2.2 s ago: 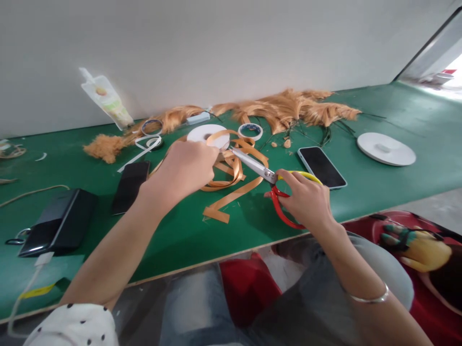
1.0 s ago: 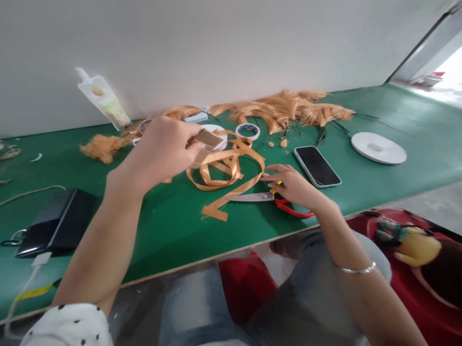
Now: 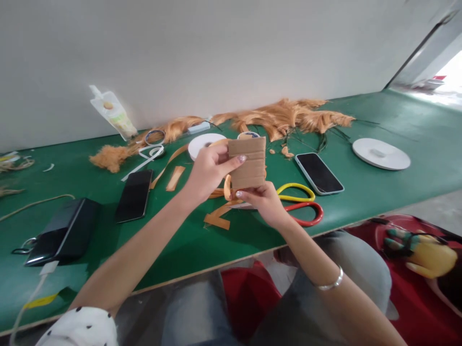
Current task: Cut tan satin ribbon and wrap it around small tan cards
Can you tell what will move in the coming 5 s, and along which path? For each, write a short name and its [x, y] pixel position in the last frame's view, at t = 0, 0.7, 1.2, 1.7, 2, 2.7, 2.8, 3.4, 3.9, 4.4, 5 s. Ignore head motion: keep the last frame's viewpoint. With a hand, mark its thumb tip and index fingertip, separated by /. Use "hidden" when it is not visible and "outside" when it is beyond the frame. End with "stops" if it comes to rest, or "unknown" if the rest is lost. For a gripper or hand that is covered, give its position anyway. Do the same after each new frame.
small tan cardboard card: [247, 163] [249, 154] [256, 172] [280, 163] [261, 168] [253, 173] [253, 173] [253, 173] [252, 173] [242, 165] [247, 171]
long tan satin ribbon: [229, 187] [233, 183] [234, 194] [239, 179] [246, 184] [247, 187] [247, 188] [250, 187] [250, 187] [241, 180] [246, 181]
left hand: [249, 157]/[246, 153] [247, 158]/[244, 162] [254, 172]/[252, 175] [250, 163]/[246, 162] [254, 170]/[249, 174] [257, 165]/[251, 167] [255, 165]/[250, 170] [254, 168]/[253, 167] [254, 164]/[247, 173] [242, 153]/[236, 163] [247, 156]/[244, 164]
right hand: [235, 195]/[235, 190] [249, 180]/[256, 174] [257, 173]/[258, 168] [283, 161]/[285, 162] [266, 167]/[266, 166] [250, 179]/[254, 165] [249, 180]/[254, 166] [252, 180]/[254, 167] [251, 180]/[252, 165] [242, 195]/[240, 189] [244, 194]/[241, 186]

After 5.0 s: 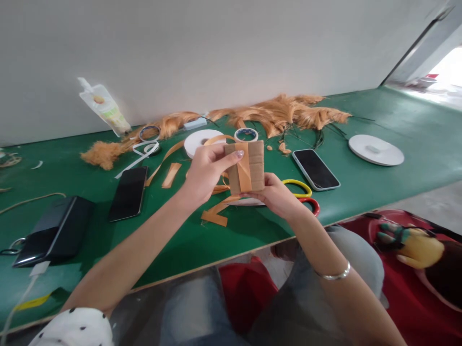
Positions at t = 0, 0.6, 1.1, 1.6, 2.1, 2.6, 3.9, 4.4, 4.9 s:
small tan cardboard card: [245, 167] [245, 196] [242, 191] [244, 193] [247, 196] [246, 190] [239, 178] [239, 177] [244, 170]
long tan satin ribbon: [244, 177] [244, 194] [240, 191] [243, 192] [245, 193] [243, 187] [238, 172] [242, 172] [243, 166]
left hand: [245, 152]/[242, 159] [259, 185]/[249, 190] [247, 181]/[242, 187] [250, 179]/[243, 178] [252, 183]/[243, 181] [247, 177]/[240, 173] [236, 167]/[234, 166] [238, 167]/[235, 166] [227, 161]/[232, 157]
right hand: [242, 190]/[239, 182] [257, 166]/[253, 173] [249, 180]/[249, 172] [251, 176]/[250, 171] [253, 175]/[248, 174] [248, 180]/[241, 178] [243, 188]/[233, 193] [245, 188]/[232, 195] [251, 181]/[241, 184]

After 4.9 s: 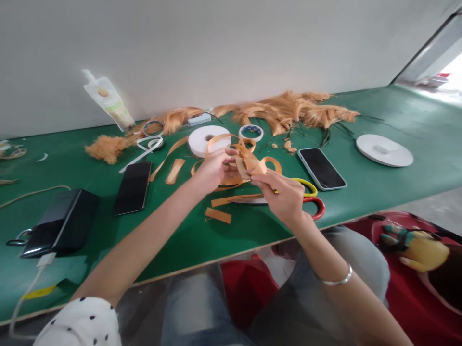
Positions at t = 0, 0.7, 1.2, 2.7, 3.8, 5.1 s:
small tan cardboard card: [250, 167] [255, 166] [259, 174] [250, 161] [247, 161] [247, 155]
long tan satin ribbon: [250, 163] [255, 163] [245, 156] [258, 168] [259, 173] [247, 161]
left hand: [233, 158]/[238, 154] [251, 174]/[251, 170] [261, 180]/[249, 188] [252, 167]/[253, 170] [240, 155]/[250, 158] [249, 156]/[253, 160]
right hand: [258, 179]/[247, 182] [270, 166]/[274, 160] [272, 162]/[277, 157] [257, 176]/[256, 182] [250, 182]/[250, 178] [245, 188]/[239, 193]

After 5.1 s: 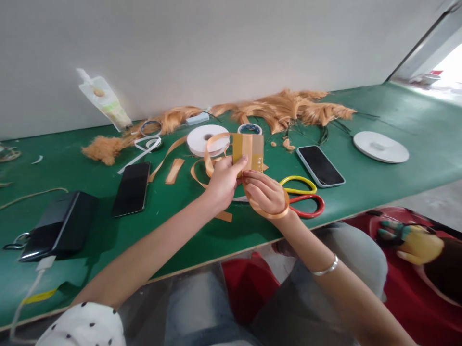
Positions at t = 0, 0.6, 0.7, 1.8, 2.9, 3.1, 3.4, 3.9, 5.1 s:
small tan cardboard card: [248, 154] [193, 114] [211, 122] [244, 153] [244, 152] [237, 158] [247, 165] [244, 175] [245, 163]
long tan satin ribbon: [248, 160] [213, 153] [222, 156] [244, 156] [242, 156] [243, 158] [248, 169] [247, 179] [257, 170]
left hand: [249, 155]/[253, 158] [201, 114]/[201, 123] [217, 125]/[217, 133] [248, 156]/[243, 170] [249, 155]/[222, 138] [259, 167]/[232, 134] [254, 170]/[257, 157] [245, 173]/[257, 173] [244, 177]/[263, 153]
right hand: [246, 186]/[240, 191] [231, 234]/[223, 236] [247, 183]/[249, 184] [246, 177]/[248, 181] [248, 171]/[251, 182] [247, 181]/[244, 186] [243, 184]/[243, 190] [256, 174]/[265, 179] [257, 171]/[265, 178]

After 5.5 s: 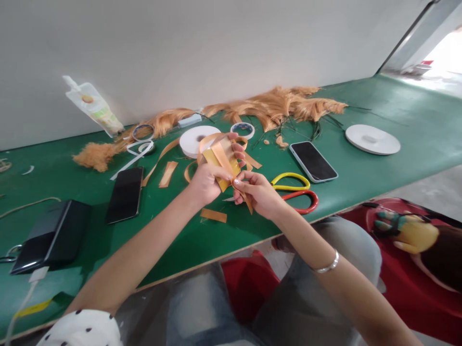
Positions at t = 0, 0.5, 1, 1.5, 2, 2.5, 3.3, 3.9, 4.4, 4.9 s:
small tan cardboard card: [222, 162] [222, 164] [227, 170] [233, 176] [235, 180] [239, 176] [247, 195] [253, 177] [251, 188] [247, 190]
long tan satin ribbon: [226, 163] [227, 168] [242, 170] [238, 181] [238, 186] [241, 182] [251, 195] [257, 175] [260, 180] [251, 183]
left hand: [233, 175]/[241, 140] [235, 166]/[236, 138] unknown
right hand: [233, 181]/[239, 185] [232, 180]/[237, 188] [231, 189]/[231, 194] [245, 176]/[246, 179] [247, 175]/[248, 178] [248, 172]/[255, 175] [254, 179]/[258, 179] [262, 174]/[263, 174] [277, 154]/[283, 159] [282, 146]/[285, 161]

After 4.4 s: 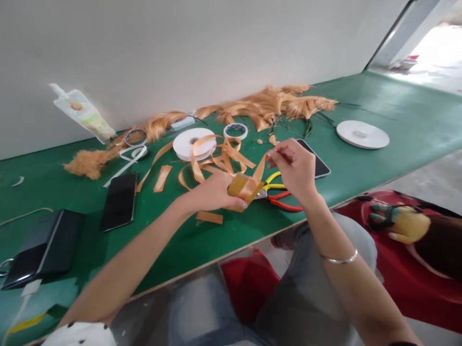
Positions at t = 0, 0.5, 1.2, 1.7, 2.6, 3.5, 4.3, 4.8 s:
scissors with red and yellow handles: [265, 193] [265, 193] [265, 193] [265, 193] [265, 193] [275, 174] [271, 181] [272, 181]
small tan cardboard card: [245, 188] [241, 191] [241, 186] [242, 185] [211, 158] [206, 156] [218, 166] [220, 168]
long tan satin ribbon: [253, 180] [245, 183] [252, 169] [251, 176] [220, 154] [213, 147] [225, 160] [226, 161]
left hand: [247, 205]/[235, 199] [250, 201]/[248, 187] [255, 182]/[247, 183] [253, 177]/[245, 182] [221, 152]/[220, 155] [216, 148]/[213, 149] [230, 159]/[228, 161] [233, 160]/[230, 163]
right hand: [269, 153]/[275, 158] [273, 145]/[277, 160] [249, 169]/[249, 175] [252, 167]/[256, 179] [290, 197]/[264, 186] [273, 192]/[275, 176] [265, 196]/[269, 181] [266, 195]/[269, 182]

